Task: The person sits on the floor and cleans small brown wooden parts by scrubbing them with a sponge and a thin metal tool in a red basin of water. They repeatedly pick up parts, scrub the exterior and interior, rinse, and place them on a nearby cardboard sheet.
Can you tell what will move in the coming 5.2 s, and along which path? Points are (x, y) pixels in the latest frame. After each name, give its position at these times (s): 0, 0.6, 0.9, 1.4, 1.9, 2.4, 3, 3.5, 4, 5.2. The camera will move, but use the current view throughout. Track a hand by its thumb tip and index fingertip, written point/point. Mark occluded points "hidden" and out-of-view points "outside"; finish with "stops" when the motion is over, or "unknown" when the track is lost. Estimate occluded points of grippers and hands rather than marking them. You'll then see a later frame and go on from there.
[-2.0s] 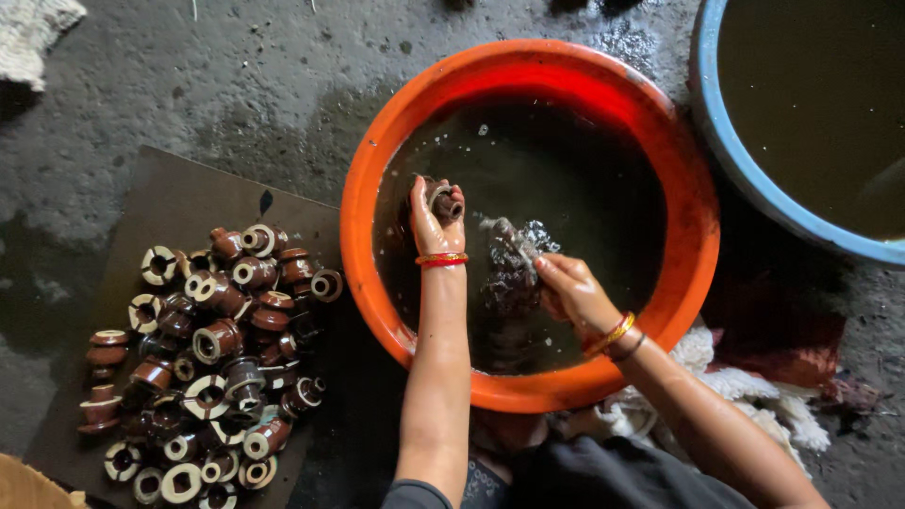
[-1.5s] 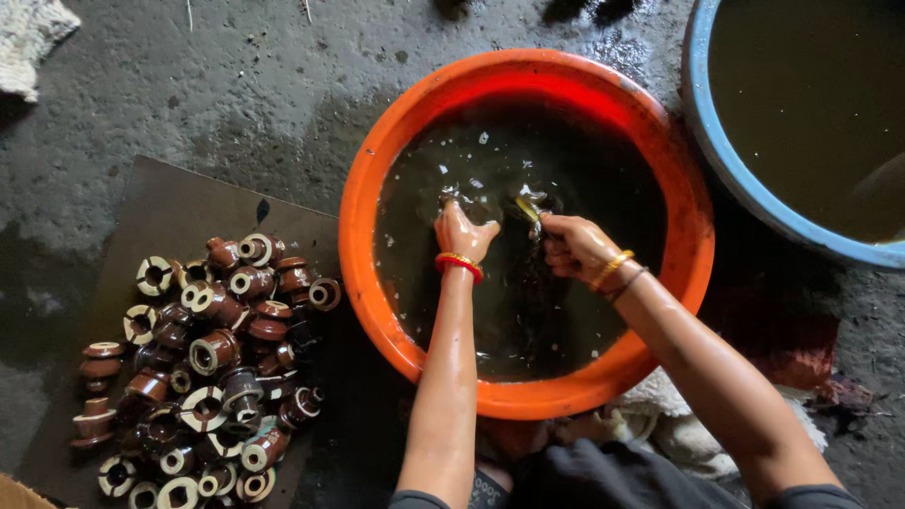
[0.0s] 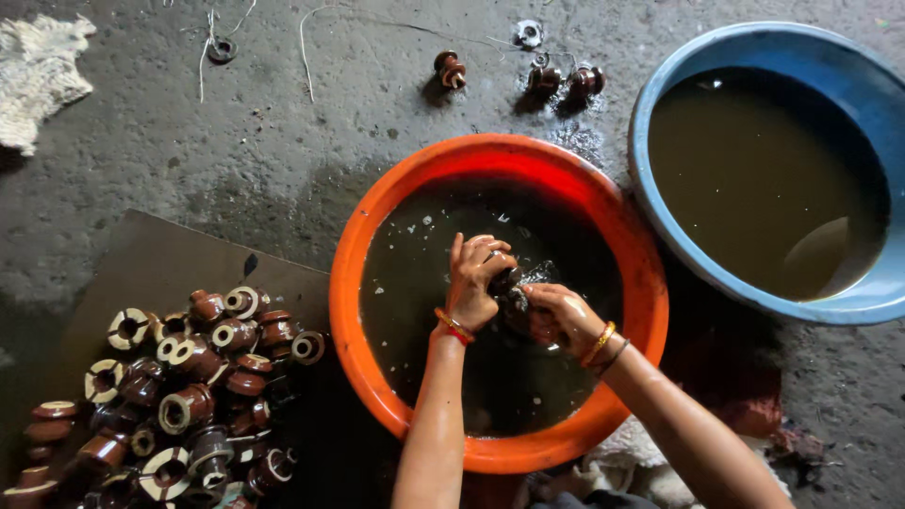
small dark brown glossy part: (501, 274) (473, 267) (485, 261) (474, 265) (452, 269) (451, 276) (465, 273) (473, 288) (470, 280) (451, 277)
thin metal wire brush: (520, 293) (499, 292) (500, 294) (493, 292) (555, 332) (534, 331) hidden hidden hidden hidden
left hand: (502, 280)/(514, 264) (484, 249)/(476, 257) (475, 246)/(486, 241) (454, 239)/(463, 246) (426, 246)/(449, 252) (431, 249)/(441, 259) (448, 251)/(452, 254) (465, 254)/(479, 255) (458, 261)/(471, 271) (423, 263)/(436, 266)
right hand: (528, 284)/(526, 300) (497, 312)/(502, 308) (505, 290)/(503, 300) (504, 311)/(502, 322) (610, 350)/(617, 344) (703, 332)/(716, 327) (504, 336)/(497, 319) (476, 305)/(481, 270) (477, 296)/(485, 273) (502, 292)/(497, 249)

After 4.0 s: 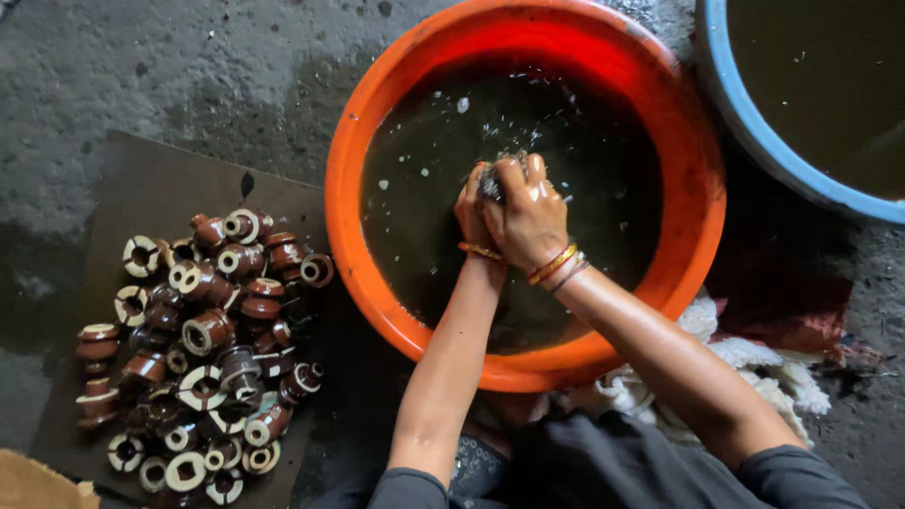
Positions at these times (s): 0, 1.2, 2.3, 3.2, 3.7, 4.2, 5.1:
small dark brown glossy part: (489, 188) (469, 184) (491, 205) (499, 202) (523, 172) hidden hidden
grey scrubbing sponge: (502, 174) hidden (532, 206) hidden hidden hidden hidden
left hand: (475, 166)/(490, 178) (438, 170)/(453, 173) (471, 186)/(490, 130) (454, 173)/(480, 186) (481, 169)/(508, 162) (541, 217)/(520, 188) (472, 255)/(470, 244)
right hand: (495, 207)/(504, 180) (527, 199)/(521, 150) (521, 176)/(507, 177) (486, 232)/(512, 180) (498, 192)/(524, 153) (597, 69)/(623, 41) (552, 219)/(548, 209)

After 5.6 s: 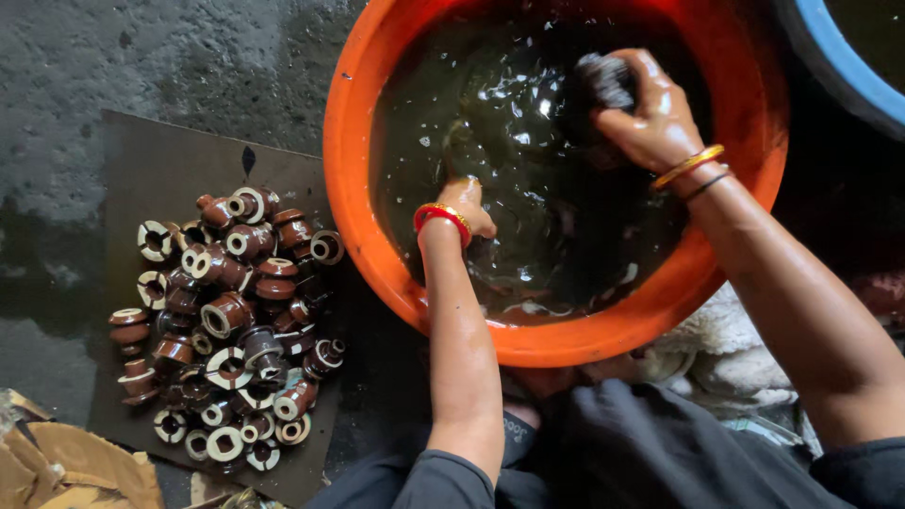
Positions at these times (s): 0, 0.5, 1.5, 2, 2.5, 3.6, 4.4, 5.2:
brown part with notched cream end: hidden (471, 147) (493, 122) (508, 127) (517, 130) (473, 168) (483, 173) (520, 90)
grey scrubbing sponge: (605, 81) (561, 114) (563, 57) (532, 105) (540, 125) (487, 130) (498, 109) (616, 38)
left hand: (490, 230)/(476, 208) (441, 110)/(470, 109) (452, 112)/(492, 85) (483, 111)/(503, 101) (500, 108)/(526, 92) (462, 151)/(480, 138) (450, 150)/(481, 146) (473, 72)/(502, 66)
right hand: (604, 113)/(609, 75) (587, 110)/(570, 88) (573, 23)/(576, 49) (519, 110)/(531, 91) (528, 152)/(532, 110) (489, 152)/(483, 119) (486, 115)/(498, 121) (593, 50)/(604, 54)

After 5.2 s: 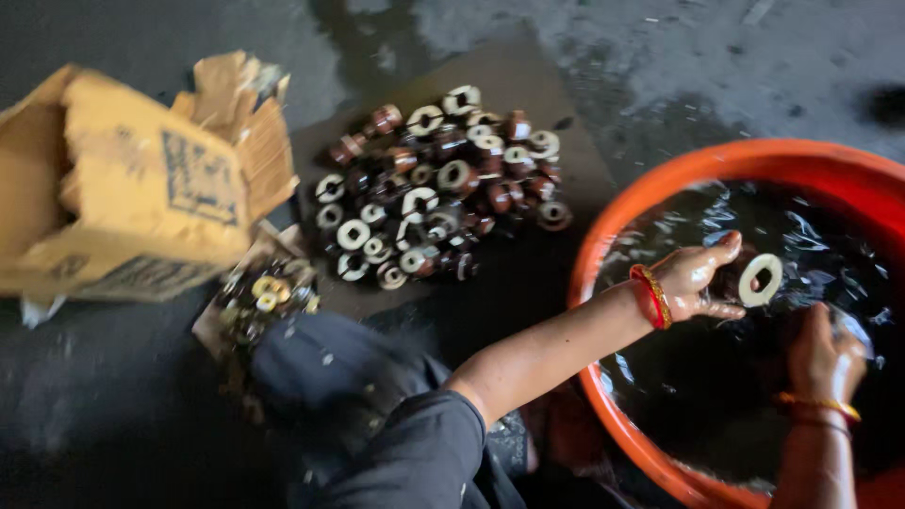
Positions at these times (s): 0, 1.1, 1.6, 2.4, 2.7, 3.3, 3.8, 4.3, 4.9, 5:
brown part with notched cream end: (747, 277) hidden hidden (605, 324) (623, 300) (652, 287) (712, 280) (654, 270) (645, 287) (634, 292)
grey scrubbing sponge: (837, 325) hidden (850, 347) (777, 328) (725, 314) (700, 289) (730, 299) (748, 298) (704, 283) (695, 288)
left hand: (733, 233)/(752, 252) (774, 282)/(765, 253) (646, 371)/(644, 362) (625, 305)/(641, 303) (637, 276)/(645, 284) (666, 265)/(671, 277) (689, 277)/(701, 269) (684, 269)/(665, 263) (656, 248)/(685, 269) (656, 254)/(674, 268)

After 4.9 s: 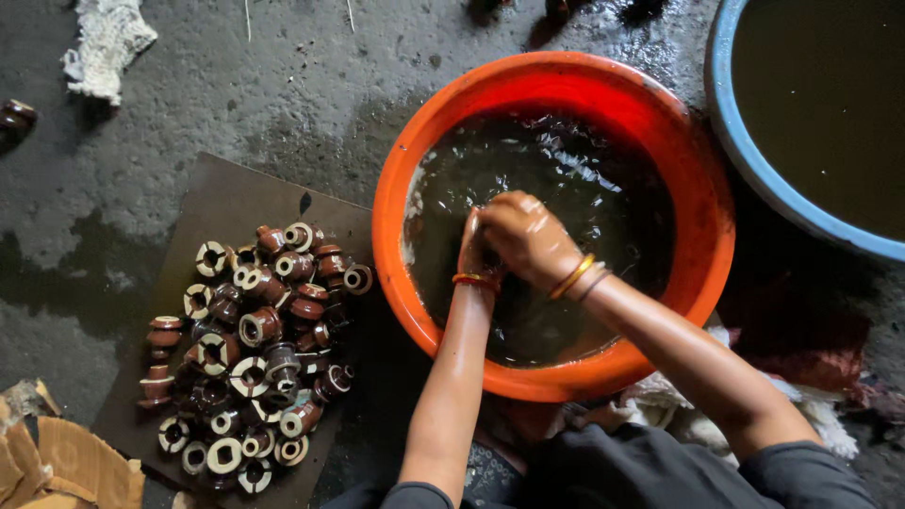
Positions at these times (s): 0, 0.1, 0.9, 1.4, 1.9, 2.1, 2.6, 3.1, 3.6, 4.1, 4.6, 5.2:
brown part with notched cream end: (491, 240) (489, 251) (495, 236) (462, 229) (491, 225) (497, 232) (506, 235) (506, 251) (501, 227) (502, 239) (479, 231) (494, 232)
grey scrubbing sponge: (501, 219) (501, 227) (512, 215) (571, 188) (547, 185) (508, 188) (517, 214) (516, 231) (516, 196) (512, 212) (560, 179) (501, 192)
left hand: (470, 209)/(500, 204) (474, 212)/(494, 210) (477, 211)/(494, 222) (442, 214)/(460, 212) (465, 219)/(483, 211) (480, 209)/(502, 217) (491, 217)/(505, 228) (493, 215)/(518, 232) (490, 217)/(492, 217) (481, 217)/(495, 231) (452, 211)/(474, 219) (477, 216)/(483, 207)
right hand: (496, 230)/(486, 212) (487, 244)/(483, 226) (504, 214)/(516, 205) (557, 184)/(579, 172) (551, 207)/(538, 184) (530, 218)/(517, 200) (509, 219)/(518, 214) (511, 260)/(505, 246) (504, 190)/(507, 189) (511, 207)/(519, 214) (548, 184)/(557, 187) (520, 215)/(506, 194)

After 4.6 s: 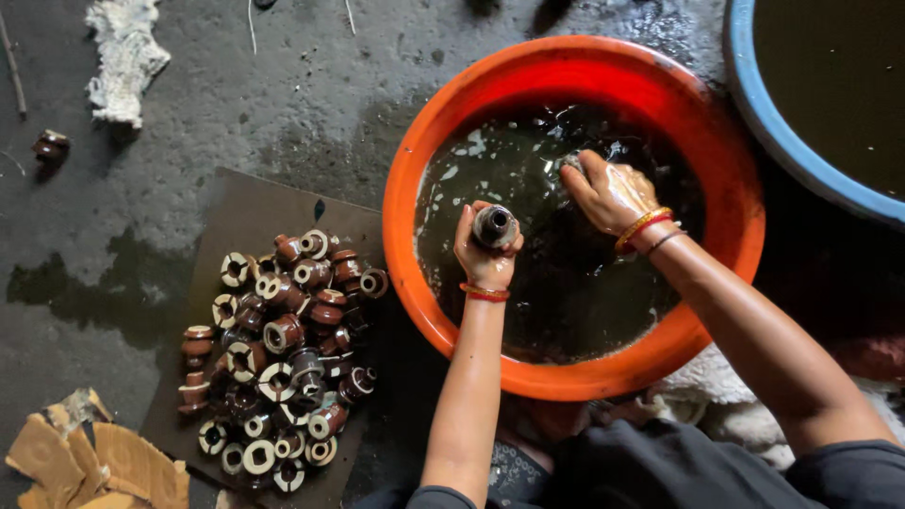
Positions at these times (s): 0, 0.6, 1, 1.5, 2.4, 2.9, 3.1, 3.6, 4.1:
brown part with notched cream end: (493, 226) (511, 225) (519, 236) (514, 243) (522, 233) (505, 220) (508, 222) (514, 226) (530, 236)
grey scrubbing sponge: (575, 167) (514, 185) (531, 205) (525, 220) (531, 208) (565, 176) (554, 186) (523, 215) (544, 224)
left hand: (465, 207)/(488, 214) (493, 209)/(498, 200) (503, 205)/(519, 215) (493, 202)/(528, 219) (503, 202)/(522, 221) (521, 211)/(502, 209) (518, 227)/(502, 212) (496, 197)/(511, 203) (517, 221)/(524, 223)
right hand: (562, 173)/(572, 175) (534, 207)/(519, 187) (524, 230)/(520, 218) (528, 244)/(520, 235) (520, 236)/(522, 225) (554, 195)/(563, 178) (551, 206)/(538, 176) (528, 240)/(497, 209) (550, 251)/(531, 225)

